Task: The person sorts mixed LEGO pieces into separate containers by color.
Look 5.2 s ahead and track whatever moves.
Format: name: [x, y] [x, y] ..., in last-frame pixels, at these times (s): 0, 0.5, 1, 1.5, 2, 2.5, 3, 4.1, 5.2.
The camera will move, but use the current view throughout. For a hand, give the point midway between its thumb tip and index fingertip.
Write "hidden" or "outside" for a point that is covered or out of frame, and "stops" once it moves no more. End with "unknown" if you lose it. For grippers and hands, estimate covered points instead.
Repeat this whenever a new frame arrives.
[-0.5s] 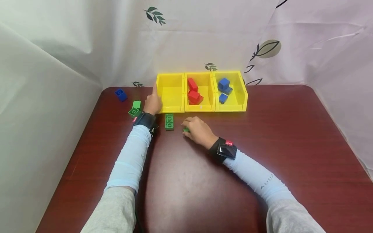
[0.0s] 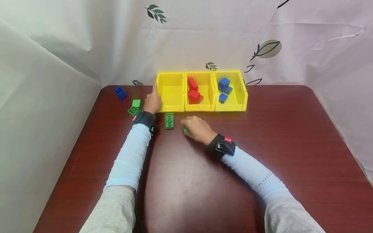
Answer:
green square LEGO brick: [186, 129] [172, 107] [163, 98] hidden hidden hidden [166, 101] stops
long green LEGO brick: [169, 121] [169, 121] [169, 121] [169, 121] [169, 121] [169, 121] [168, 121] [177, 127] [165, 93]
right hand: [185, 132] [170, 109] [163, 95] [164, 94] [164, 94] [165, 96] [164, 118] [173, 129] [163, 93]

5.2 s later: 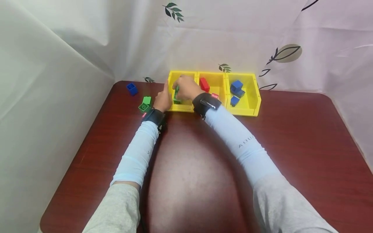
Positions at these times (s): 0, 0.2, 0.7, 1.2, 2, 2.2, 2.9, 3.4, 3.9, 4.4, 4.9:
green square LEGO brick: [143, 107] [143, 107] [143, 107] [143, 107] [143, 107] [143, 107] [143, 107] [148, 108] [152, 108] [153, 107] [148, 99]
left hand: [169, 86] [168, 85] [169, 86] [168, 87] [168, 85] [168, 85] [169, 85] [160, 85] [152, 106] [153, 107] [149, 98]
right hand: [175, 93] [175, 93] [175, 95] [175, 96] [237, 88] [266, 92] [255, 103] [260, 100] stops

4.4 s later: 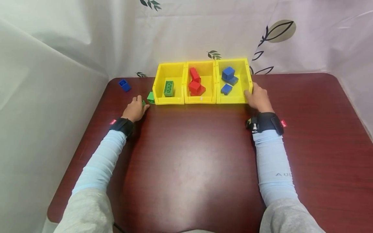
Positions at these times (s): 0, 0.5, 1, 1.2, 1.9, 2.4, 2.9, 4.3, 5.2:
green square LEGO brick: [143, 103] [136, 95] [169, 94] [171, 89] [169, 86] [170, 88] [166, 85] stops
green square LEGO brick: [151, 98] [151, 98] [151, 98] [151, 98] [151, 98] [151, 98] [151, 98] [148, 102] [166, 83]
left hand: [144, 102] [137, 94] [170, 95] [172, 89] [170, 85] [169, 86] [161, 73] [151, 100] [168, 85]

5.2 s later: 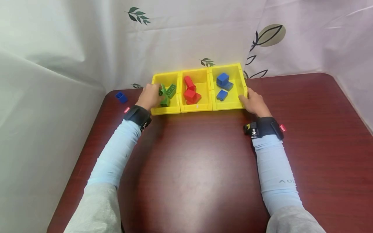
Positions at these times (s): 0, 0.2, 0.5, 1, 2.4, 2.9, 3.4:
blue LEGO brick: [121, 98] [121, 98] [121, 98] [121, 98] [124, 98] [124, 98] [137, 62]
left hand: [163, 94] [164, 93] [164, 94] [164, 93] [124, 99] [124, 98] [141, 61]

